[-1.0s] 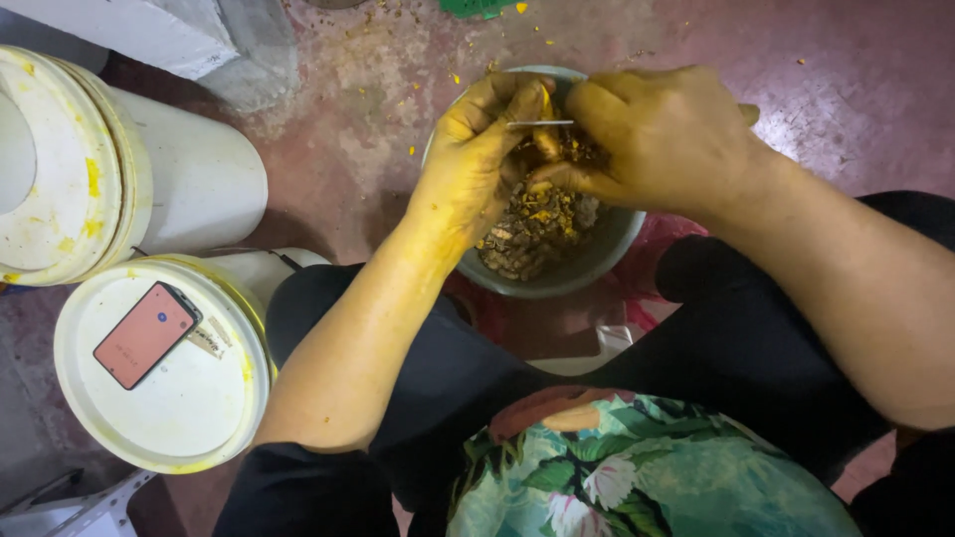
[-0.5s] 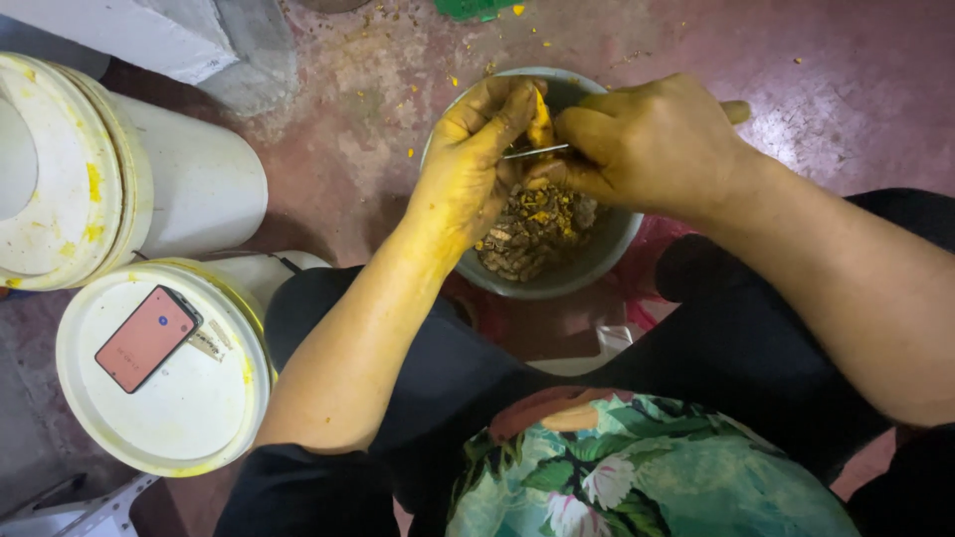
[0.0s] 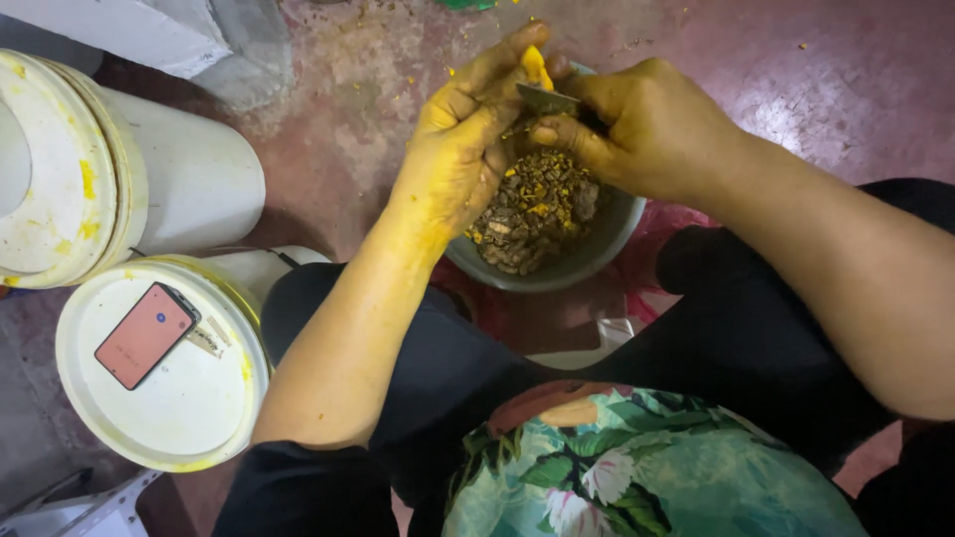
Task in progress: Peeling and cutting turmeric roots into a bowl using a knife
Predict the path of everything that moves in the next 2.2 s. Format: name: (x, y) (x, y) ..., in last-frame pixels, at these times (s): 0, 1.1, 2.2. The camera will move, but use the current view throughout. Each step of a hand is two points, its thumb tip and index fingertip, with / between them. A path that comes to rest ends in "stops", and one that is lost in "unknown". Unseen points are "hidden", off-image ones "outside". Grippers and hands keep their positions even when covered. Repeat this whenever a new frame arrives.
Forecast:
wooden-handled knife: (604, 113) (635, 123) (627, 96)
partly peeled turmeric root: (534, 82) (534, 124) (537, 119)
left hand: (518, 88)/(531, 36) (522, 91)/(535, 80) (514, 86)/(527, 73)
right hand: (541, 141)/(555, 99) (543, 148)/(596, 129) (546, 148)/(592, 106)

